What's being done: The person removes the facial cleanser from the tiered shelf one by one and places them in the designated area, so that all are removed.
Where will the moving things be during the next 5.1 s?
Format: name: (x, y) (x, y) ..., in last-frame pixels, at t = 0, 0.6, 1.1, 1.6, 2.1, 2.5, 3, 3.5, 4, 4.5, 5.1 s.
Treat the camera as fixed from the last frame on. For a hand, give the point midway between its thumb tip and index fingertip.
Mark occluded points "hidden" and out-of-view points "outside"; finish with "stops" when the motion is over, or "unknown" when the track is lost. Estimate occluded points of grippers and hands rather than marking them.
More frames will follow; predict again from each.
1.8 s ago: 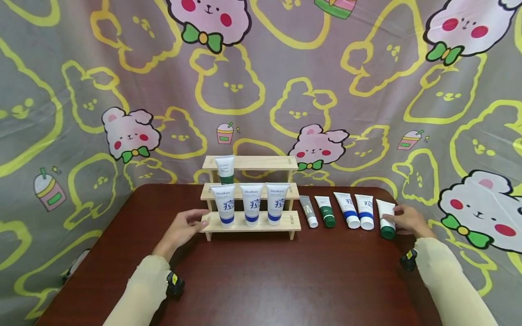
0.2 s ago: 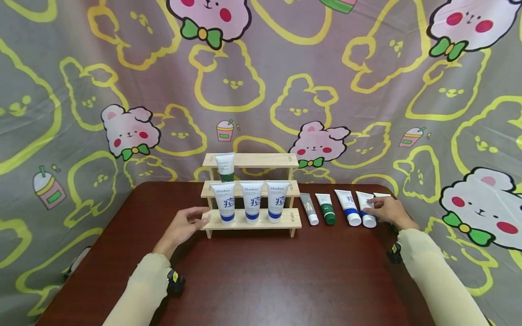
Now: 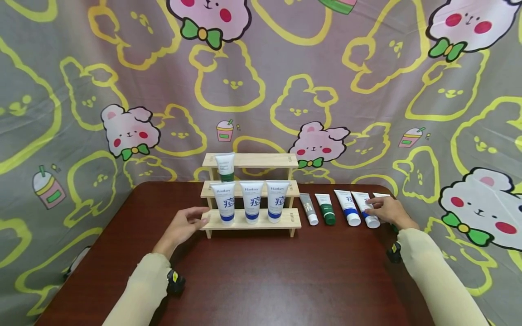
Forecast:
white and green tube: (226, 169) (226, 169) (226, 169) (226, 169) (226, 169) (225, 169) (228, 166) (237, 160) (263, 145) (296, 144) (320, 168)
right hand: (367, 209) (356, 188) (302, 166) (251, 157) (231, 157) (227, 165) (230, 160) (239, 150) (267, 136) (301, 135) (325, 156)

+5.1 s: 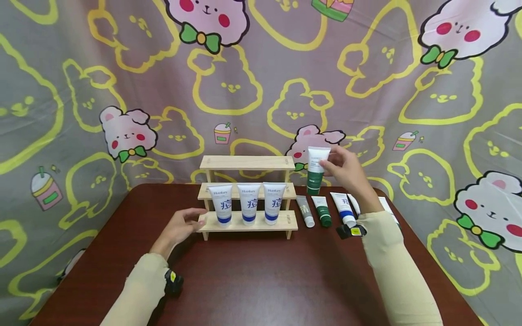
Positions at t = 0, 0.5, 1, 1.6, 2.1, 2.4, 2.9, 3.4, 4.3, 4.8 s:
white and green tube: (316, 170) (329, 183) (345, 196) (360, 212) (376, 224) (385, 234) (390, 244) (393, 249) (396, 255) (396, 257)
right hand: (321, 158) (334, 170) (349, 182) (363, 198) (379, 210) (386, 221) (392, 229) (394, 232) (394, 240) (394, 244)

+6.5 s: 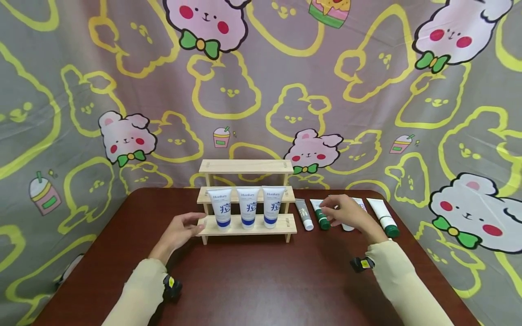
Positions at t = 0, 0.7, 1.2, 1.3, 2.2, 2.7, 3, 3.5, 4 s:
white tube with blue band: (272, 206) (272, 206) (272, 206) (272, 206) (274, 206) (280, 207) (284, 208) (296, 208) (314, 211)
right hand: (321, 210) (291, 203) (274, 205) (273, 205) (274, 205) (279, 205) (284, 207) (296, 207) (315, 208)

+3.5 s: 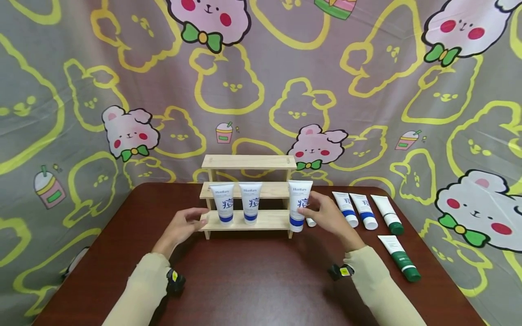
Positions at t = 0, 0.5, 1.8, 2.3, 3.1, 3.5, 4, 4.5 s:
white tube with blue band: (299, 205) (317, 208) (351, 223) (356, 231) (365, 247) (367, 253) (371, 256) (372, 258)
right hand: (299, 204) (318, 205) (353, 218) (359, 226) (366, 239) (367, 246) (370, 249) (373, 251)

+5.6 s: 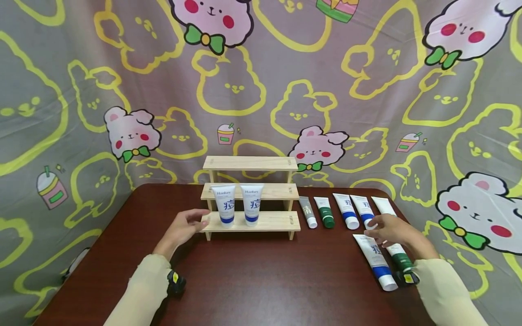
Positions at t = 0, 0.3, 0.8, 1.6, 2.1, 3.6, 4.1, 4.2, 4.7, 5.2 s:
white tube with blue band: (251, 203) (251, 203) (251, 203) (251, 203) (251, 203) (252, 203) (252, 203) (253, 203) (257, 208) (263, 208)
right hand: (366, 231) (348, 225) (322, 218) (292, 209) (278, 207) (253, 204) (254, 206) (254, 206) (258, 209) (265, 209)

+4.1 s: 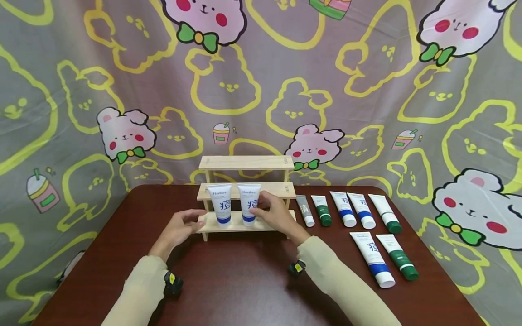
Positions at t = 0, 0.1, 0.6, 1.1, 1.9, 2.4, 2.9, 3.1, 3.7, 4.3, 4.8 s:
white tube with blue band: (249, 203) (249, 203) (254, 208) (260, 207) (279, 207) (287, 209) (296, 210) (300, 211) (312, 213) (317, 217) (327, 225)
right hand: (250, 206) (250, 206) (254, 209) (261, 209) (279, 207) (288, 209) (297, 211) (301, 212) (313, 214) (320, 218) (328, 227)

